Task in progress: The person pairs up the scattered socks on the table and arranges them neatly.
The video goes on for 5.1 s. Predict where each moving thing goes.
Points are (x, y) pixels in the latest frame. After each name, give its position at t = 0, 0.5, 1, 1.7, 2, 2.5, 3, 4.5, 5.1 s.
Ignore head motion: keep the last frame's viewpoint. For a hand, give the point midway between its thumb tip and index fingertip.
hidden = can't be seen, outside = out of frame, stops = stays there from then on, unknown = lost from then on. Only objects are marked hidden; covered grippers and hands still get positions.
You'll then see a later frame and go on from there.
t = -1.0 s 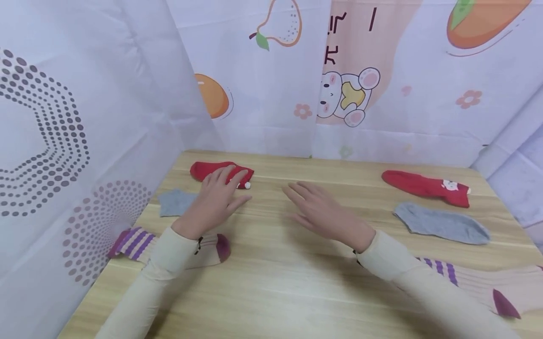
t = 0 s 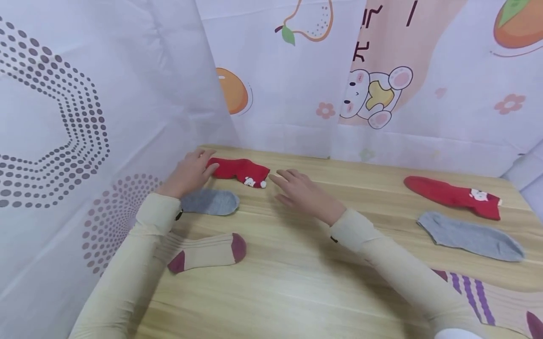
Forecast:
red sock with white bear: (236, 169) (238, 168) (235, 168) (237, 169) (237, 169) (246, 167) (261, 167) (309, 176) (336, 190)
left hand: (214, 160) (212, 159) (208, 159) (208, 166) (207, 168) (210, 167) (221, 168) (264, 175) (290, 187)
right hand: (272, 189) (259, 181) (250, 178) (261, 174) (261, 171) (272, 169) (288, 170) (339, 181) (369, 198)

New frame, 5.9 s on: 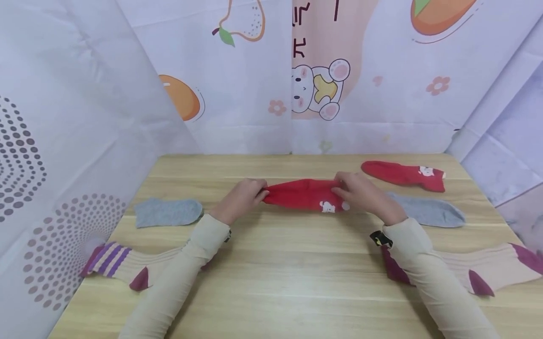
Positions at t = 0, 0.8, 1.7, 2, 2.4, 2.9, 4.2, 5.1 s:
red sock with white bear: (304, 194) (312, 201) (320, 201) (333, 192) stops
left hand: (265, 195) (278, 196) (293, 205) (307, 196) (331, 183) (359, 174) (374, 174) (360, 163)
right hand: (334, 192) (337, 195) (335, 210) (349, 202) (382, 183) (413, 168) (424, 174) (432, 164)

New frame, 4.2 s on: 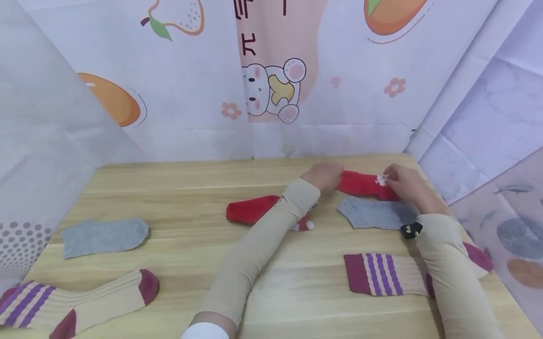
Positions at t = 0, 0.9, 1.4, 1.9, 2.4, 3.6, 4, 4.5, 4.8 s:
red sock with white bear: (363, 185) (357, 178) (361, 166) (347, 172) (332, 179) (282, 202) (270, 210) stops
left hand: (337, 180) (323, 168) (326, 158) (306, 169) (289, 175) (242, 196) (228, 203) (234, 197) (255, 207)
right hand: (385, 178) (393, 168) (402, 155) (388, 158) (373, 164) (326, 188) (309, 201) (306, 205) (297, 209)

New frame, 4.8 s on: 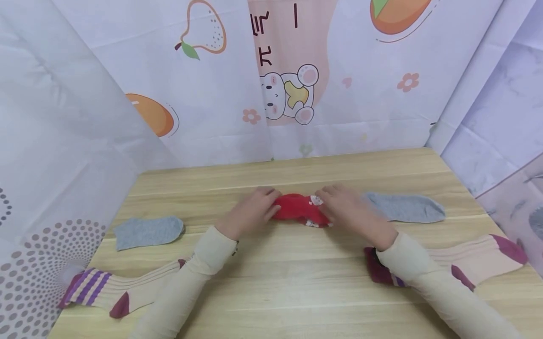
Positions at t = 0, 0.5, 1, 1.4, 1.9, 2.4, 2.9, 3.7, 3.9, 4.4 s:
red sock with white bear: (299, 221) (299, 221) (283, 223) (280, 224) (281, 203) (281, 181) stops
red sock with white bear: (294, 205) (291, 206) (289, 208) (288, 209) (285, 189) (283, 172) stops
left hand: (277, 203) (282, 228) (278, 231) (274, 234) (275, 214) (274, 192) (275, 186) (260, 214) (250, 214) (215, 215)
right hand: (316, 204) (302, 232) (300, 231) (298, 231) (297, 208) (292, 189) (293, 186) (265, 206) (253, 205) (225, 212)

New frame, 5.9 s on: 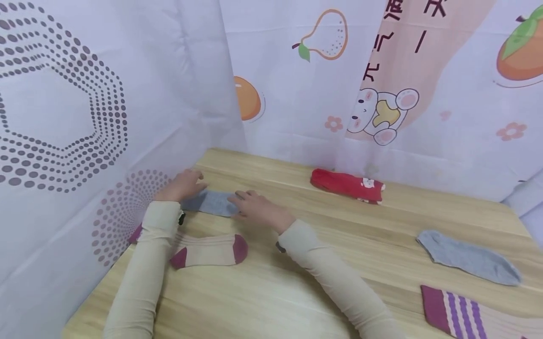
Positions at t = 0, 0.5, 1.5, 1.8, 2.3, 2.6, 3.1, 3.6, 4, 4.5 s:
gray ankle sock: (210, 202) (214, 205) (228, 193) (242, 187) (268, 189) (287, 195) (318, 210) (343, 225) (357, 230) (353, 239)
left hand: (200, 183) (196, 192) (208, 179) (216, 174) (238, 173) (259, 179) (288, 194) (313, 206) (328, 213) (325, 222)
right hand: (228, 209) (235, 215) (254, 197) (271, 188) (299, 198) (320, 203) (354, 218) (380, 232) (396, 236) (388, 245)

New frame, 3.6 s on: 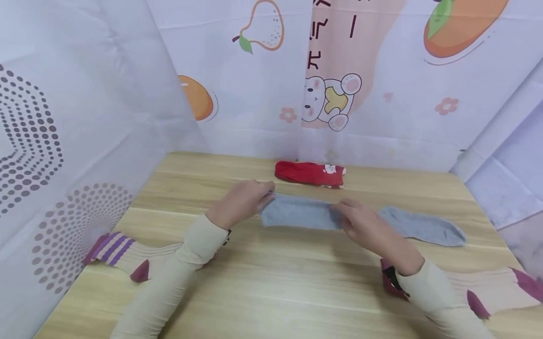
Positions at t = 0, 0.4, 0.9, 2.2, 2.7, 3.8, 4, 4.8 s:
gray ankle sock: (301, 213) (316, 216) (315, 225) (316, 237) stops
left hand: (269, 199) (286, 203) (286, 212) (301, 211) (327, 207) (393, 211) (396, 205) (388, 210)
right hand: (335, 215) (351, 217) (346, 226) (361, 220) (390, 215) (443, 214) (448, 216) (450, 227)

